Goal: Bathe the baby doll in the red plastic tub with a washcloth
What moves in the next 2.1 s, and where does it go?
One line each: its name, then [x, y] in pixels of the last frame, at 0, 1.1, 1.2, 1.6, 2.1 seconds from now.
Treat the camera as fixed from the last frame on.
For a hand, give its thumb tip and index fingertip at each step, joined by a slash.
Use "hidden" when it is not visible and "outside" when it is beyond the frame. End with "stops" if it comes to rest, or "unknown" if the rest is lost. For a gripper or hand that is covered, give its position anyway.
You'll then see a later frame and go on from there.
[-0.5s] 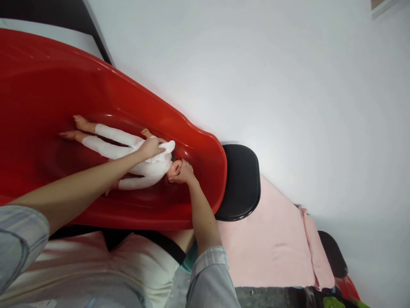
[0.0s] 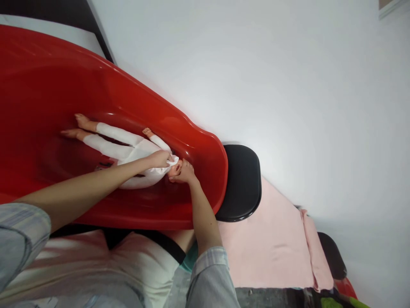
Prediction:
small white washcloth: [170, 162] [163, 146] [167, 145] [173, 159] hidden
left hand: [168, 165]/[168, 167] [158, 146]/[161, 145] [161, 145]/[163, 143] [172, 163]/[178, 158] unknown

